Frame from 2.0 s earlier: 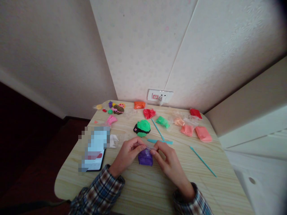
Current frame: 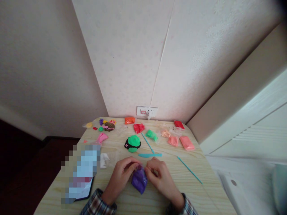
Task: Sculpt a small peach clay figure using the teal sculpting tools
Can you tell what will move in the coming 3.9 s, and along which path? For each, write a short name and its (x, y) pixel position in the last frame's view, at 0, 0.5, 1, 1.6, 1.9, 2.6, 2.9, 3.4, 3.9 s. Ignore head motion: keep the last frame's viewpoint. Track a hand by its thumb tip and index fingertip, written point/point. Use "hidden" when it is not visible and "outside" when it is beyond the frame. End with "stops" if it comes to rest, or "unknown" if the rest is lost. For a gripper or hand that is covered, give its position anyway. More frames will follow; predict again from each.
bag of purple clay: (139, 180) (168, 148) (151, 128) stops
bag of peach clay: (166, 134) (166, 134) (166, 134) (166, 135) (152, 160) (135, 169) (135, 162) (139, 162) (139, 161)
left hand: (139, 164)/(141, 166) (134, 160)/(135, 154) (132, 160)/(134, 154) (134, 163)/(138, 159) (138, 172)/(138, 156) (130, 160)/(135, 160) (129, 160)/(131, 160) (143, 175)/(137, 177) (141, 171)/(139, 175)
right hand: (145, 167)/(153, 179) (178, 144)/(182, 156) (165, 132)/(164, 130) (167, 137)/(166, 132) (156, 154)/(155, 154) (138, 174)/(140, 175) (138, 168)/(142, 174) (138, 173)/(139, 178) (136, 173)/(138, 179)

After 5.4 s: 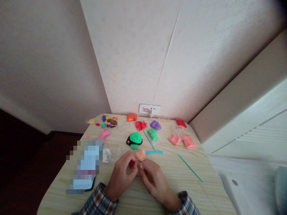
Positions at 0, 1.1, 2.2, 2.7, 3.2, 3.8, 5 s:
bag of peach clay: (141, 156) (138, 162) (126, 164) (133, 162) (136, 156) (133, 156) (135, 160)
teal sculpting knife: (152, 152) (152, 152) (149, 158) (147, 161) (150, 157) (145, 160) (141, 168)
left hand: (135, 163)/(137, 168) (142, 166)/(141, 162) (126, 150)/(128, 164) (131, 152)/(133, 158) (139, 159)/(138, 152) (136, 155)/(135, 158) (139, 160)/(133, 162)
right hand: (141, 172)/(143, 179) (149, 160)/(154, 171) (149, 158)/(148, 161) (147, 162)/(145, 164) (150, 160)/(147, 159) (147, 162)/(143, 167) (139, 167)/(139, 176)

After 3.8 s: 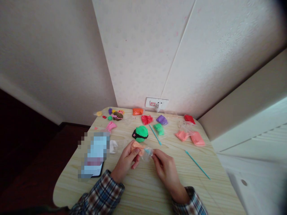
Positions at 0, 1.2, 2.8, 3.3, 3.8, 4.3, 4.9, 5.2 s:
bag of peach clay: (139, 148) (140, 152) (133, 152) (129, 146) (132, 148) (137, 152) stops
teal sculpting knife: (151, 152) (146, 160) (150, 157) (162, 153) (162, 156) stops
small peach clay piece: hidden hidden (139, 172) (144, 156) hidden hidden hidden hidden
left hand: (141, 147)/(140, 150) (145, 152)/(139, 154) (136, 143)/(134, 152) (134, 143)/(134, 146) (137, 145)/(136, 140) (141, 151)/(141, 143) (142, 154)/(143, 147) (145, 155)/(144, 148)
right hand: (152, 155)/(148, 159) (145, 159)/(144, 167) (151, 157)/(150, 166) (165, 152)/(163, 147) (163, 148)/(160, 148) (155, 149)/(149, 148) (157, 147)/(158, 155) (162, 146)/(163, 156)

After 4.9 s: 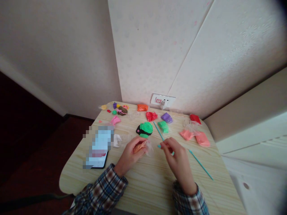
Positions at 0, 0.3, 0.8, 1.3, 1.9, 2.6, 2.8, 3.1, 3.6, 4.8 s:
bag of peach clay: (141, 147) (142, 148) (143, 147) (142, 151) (143, 155) (142, 157) (129, 144) (128, 139) (127, 132) (125, 132)
small peach clay piece: hidden hidden (160, 158) (158, 155) (159, 156) (159, 162) (160, 163) (155, 154) (154, 154) (151, 150)
left hand: (147, 149)/(148, 143) (149, 151)/(148, 144) (149, 148)/(147, 146) (150, 151)/(147, 147) (151, 148)/(148, 149) (148, 146)/(144, 150) (132, 133)/(132, 136) (126, 122)/(124, 114) (132, 131)/(128, 120) (150, 152)/(152, 152)
right hand: (162, 144)/(163, 151) (168, 143)/(168, 153) (156, 146)/(158, 156) (149, 152)/(153, 161) (149, 152)/(153, 164) (146, 154)/(153, 167) (156, 146)/(157, 164) (157, 150)/(149, 150) (154, 153)/(149, 152) (152, 153)/(146, 153)

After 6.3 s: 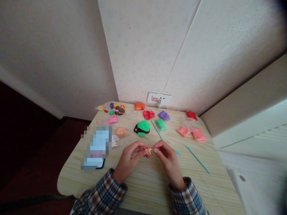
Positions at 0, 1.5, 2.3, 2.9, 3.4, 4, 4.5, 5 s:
left hand: (148, 151)/(148, 150) (150, 154)/(152, 150) (149, 154)/(147, 144) (151, 157)/(151, 154) (148, 151)/(151, 151) (148, 156)/(149, 148) (122, 143)/(122, 136) (115, 146)/(118, 140)
right hand: (152, 148)/(153, 152) (149, 153)/(148, 156) (147, 153)/(147, 148) (147, 156)/(146, 159) (147, 156)/(144, 155) (141, 162)/(138, 148) (148, 151)/(142, 150) (148, 152)/(143, 148)

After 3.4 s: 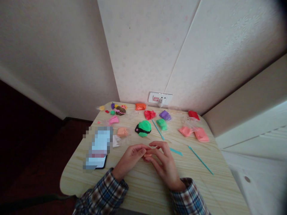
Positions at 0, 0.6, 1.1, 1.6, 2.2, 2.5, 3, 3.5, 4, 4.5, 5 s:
bag of white clay: (117, 141) (117, 141) (117, 141) (118, 143) (129, 148) (129, 148) (123, 144) (122, 142) (130, 145) (130, 146) (118, 144)
left hand: (150, 151)/(152, 151) (150, 156)/(150, 148) (123, 143)/(123, 136) (116, 146)/(120, 140) (126, 148)/(129, 150) (125, 148)/(129, 150) (119, 149)/(126, 150) (116, 151)/(125, 147) (135, 150)/(132, 148) (134, 149)/(130, 149) (130, 149)/(130, 153)
right hand: (148, 156)/(145, 155) (142, 162)/(139, 148) (149, 151)/(144, 150) (149, 152)/(144, 148) (148, 154)/(144, 149) (148, 155)/(146, 153) (149, 154)/(146, 150) (150, 150)/(147, 151) (146, 155)/(143, 153) (146, 154)/(147, 159) (144, 155)/(144, 160)

